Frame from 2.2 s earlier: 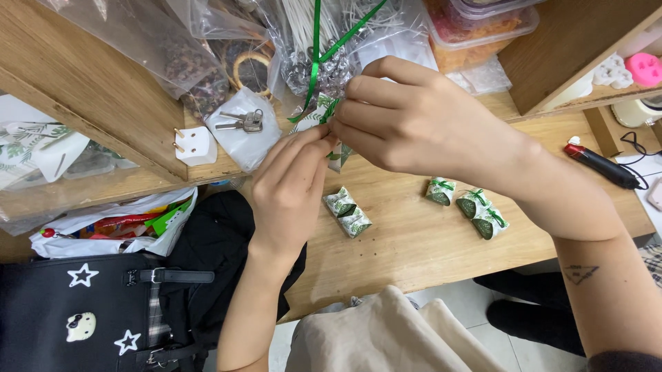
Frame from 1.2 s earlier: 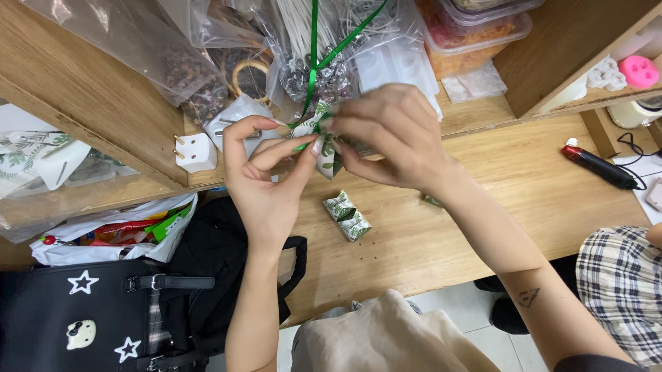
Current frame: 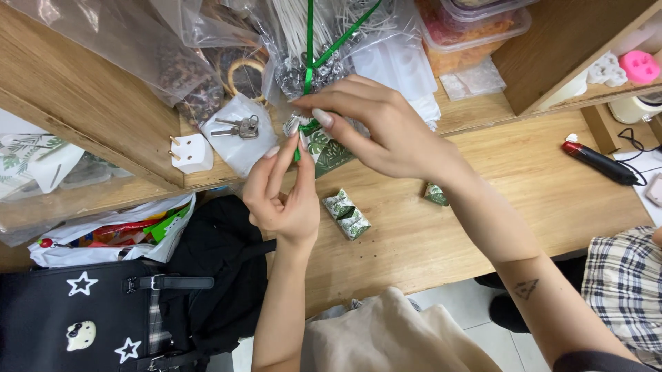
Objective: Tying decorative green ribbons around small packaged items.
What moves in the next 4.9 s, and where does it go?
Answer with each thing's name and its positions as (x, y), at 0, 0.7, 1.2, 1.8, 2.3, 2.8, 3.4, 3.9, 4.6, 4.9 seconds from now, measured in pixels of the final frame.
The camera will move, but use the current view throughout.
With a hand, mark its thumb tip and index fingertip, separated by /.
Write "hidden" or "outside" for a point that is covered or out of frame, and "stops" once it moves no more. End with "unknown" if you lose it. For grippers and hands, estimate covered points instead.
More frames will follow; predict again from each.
leaf-print pillow box: (327, 145) (334, 142) (330, 142) (331, 134) (331, 132) (331, 130) (383, 215) (447, 229) (458, 218) (461, 217)
green ribbon: (305, 130) (306, 134) (304, 132) (314, 114) (316, 115) (318, 120) (371, 196) (450, 220) (463, 212) (465, 210)
left hand: (304, 145)/(267, 155) (305, 140)/(277, 141) (302, 140)/(295, 135) (303, 144)/(306, 142) (300, 147)/(303, 144) (346, 157)/(287, 114) (377, 229)/(361, 179) (333, 237)/(336, 233) (334, 258)/(334, 257) (333, 261)/(335, 258)
right hand: (324, 124)/(304, 106) (318, 127)/(305, 118) (317, 124)/(309, 117) (331, 108)/(322, 100) (334, 107)/(323, 96) (373, 166)/(344, 84) (408, 245)/(397, 184) (446, 248)/(465, 226) (453, 230)/(486, 214) (446, 219)/(462, 221)

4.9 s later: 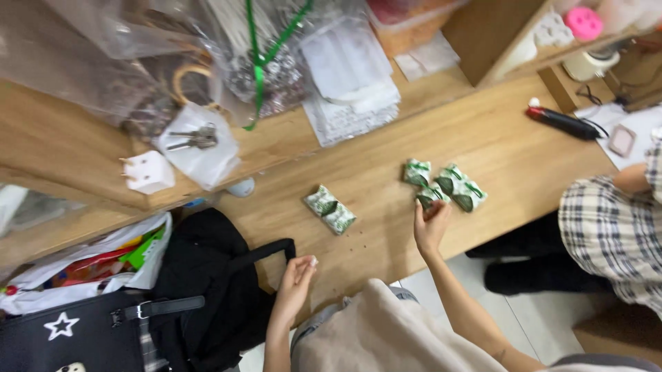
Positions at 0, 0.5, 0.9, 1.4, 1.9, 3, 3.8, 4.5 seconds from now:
leaf-print pillow box: (431, 197) (427, 205) (423, 211) (418, 220) stops
green ribbon: (433, 190) (429, 197) (425, 203) (419, 212) stops
leaf-print pillow box: (339, 218) (339, 218) (339, 218) (339, 218) (339, 218) (324, 252) (248, 174) (264, 161)
green ribbon: (288, 31) (288, 31) outside (342, 83) (453, 202) (335, 271) (348, 277) (308, 215)
left hand: (309, 264)/(312, 259) (289, 240)/(286, 226) (297, 245)/(295, 229) (295, 239)/(282, 216) (318, 246)/(308, 226) (325, 271)/(313, 254) (252, 217)/(187, 185) (278, 201)/(220, 149)
right hand: (417, 202)/(432, 202) (354, 160)/(372, 160) (231, 65)/(213, 47) (414, 84)/(422, 78) (468, 145)/(460, 131) (348, 278)/(343, 280) (356, 270)/(347, 265) (282, 172)/(282, 116)

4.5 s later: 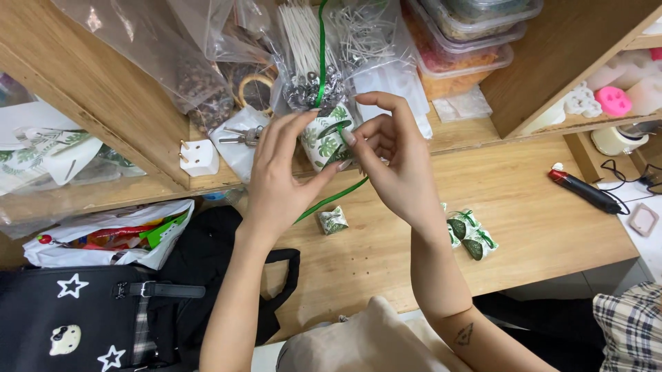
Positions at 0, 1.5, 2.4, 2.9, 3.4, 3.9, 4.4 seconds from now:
leaf-print pillow box: (328, 137) (319, 145) (300, 150) (289, 151) (288, 150) (300, 149) (310, 143)
green ribbon: (352, 188) (344, 189) (345, 130) (326, 128) (307, 120) (301, 116) (302, 114)
left hand: (336, 165)/(311, 113) (306, 127)/(318, 113) (300, 137)/(269, 102) (277, 130)/(278, 121) (264, 131)/(263, 124) (289, 132)/(282, 115) (292, 135)/(289, 121)
right hand: (349, 139)/(360, 98) (330, 128)/(335, 74) (318, 127)/(316, 108) (323, 137)/(318, 104) (328, 124)/(316, 112) (301, 114)/(301, 107) (297, 101)/(294, 93)

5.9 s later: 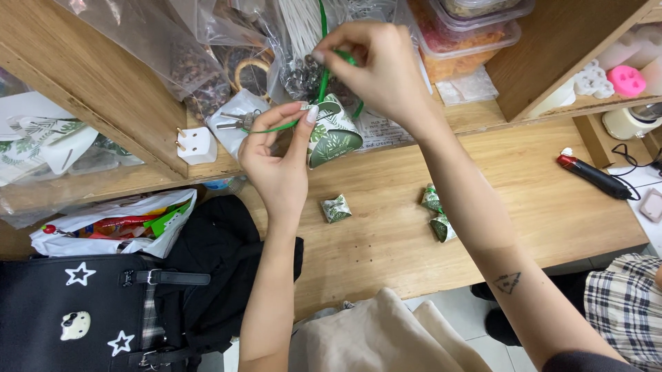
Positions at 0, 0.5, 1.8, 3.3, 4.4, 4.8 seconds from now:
green ribbon: (323, 88) (325, 95) (280, 123) (319, 125) (301, 112) (304, 112)
right hand: (326, 60)/(325, 45) (409, 113)/(366, 98) (382, 154)/(334, 113) (335, 136)/(325, 114) (303, 95)/(295, 84) (300, 92)/(293, 79)

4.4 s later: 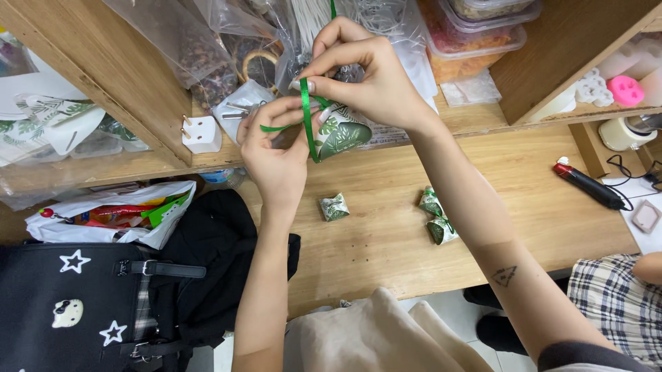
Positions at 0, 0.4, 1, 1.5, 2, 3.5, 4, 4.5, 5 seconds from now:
green ribbon: (308, 106) (311, 106) (316, 89) (330, 89) (333, 108) (334, 130) (350, 107) (306, 98) (307, 94)
left hand: (320, 117)/(305, 106) (325, 120)/(306, 109) (328, 118)/(322, 107) (323, 113)/(318, 109) (323, 113)/(319, 108) (318, 116)/(315, 114) (320, 116)/(316, 112) stops
right hand: (311, 89)/(304, 78) (308, 87)/(301, 73) (299, 66)/(305, 66) (440, 61)/(409, 65) (398, 137)/(362, 99) (349, 120)/(334, 117) (354, 106)/(351, 95) (326, 91)/(324, 84) (323, 82)/(320, 79)

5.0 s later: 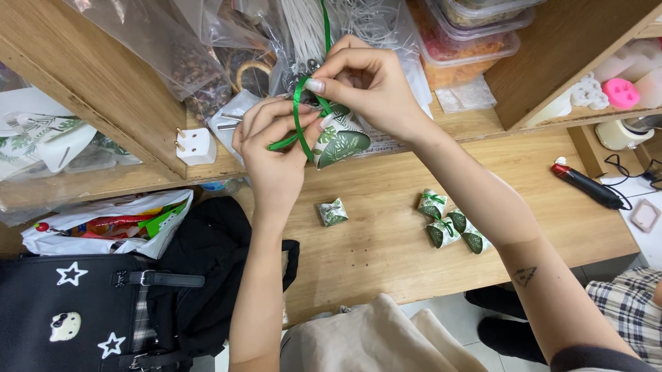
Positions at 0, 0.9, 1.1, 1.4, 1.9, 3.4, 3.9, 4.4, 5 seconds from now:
green ribbon: (302, 98) (313, 90) (335, 89) (335, 89) (336, 89) (349, 120) (341, 89) (342, 89) (334, 86)
left hand: (322, 124)/(315, 114) (325, 122)/(322, 112) (323, 120)/(316, 112) (323, 119)/(317, 111) (323, 118)/(318, 111) (321, 117)/(317, 109) (319, 117)/(315, 107) (326, 115)/(319, 90) (325, 108)/(319, 103)
right hand: (317, 87)/(314, 84) (325, 84)/(331, 79) (344, 50)/(363, 24) (452, 68)/(404, 73) (425, 98)/(381, 86) (348, 123)/(338, 111) (339, 78)/(333, 68) (330, 89)/(330, 79) (346, 55)/(363, 18)

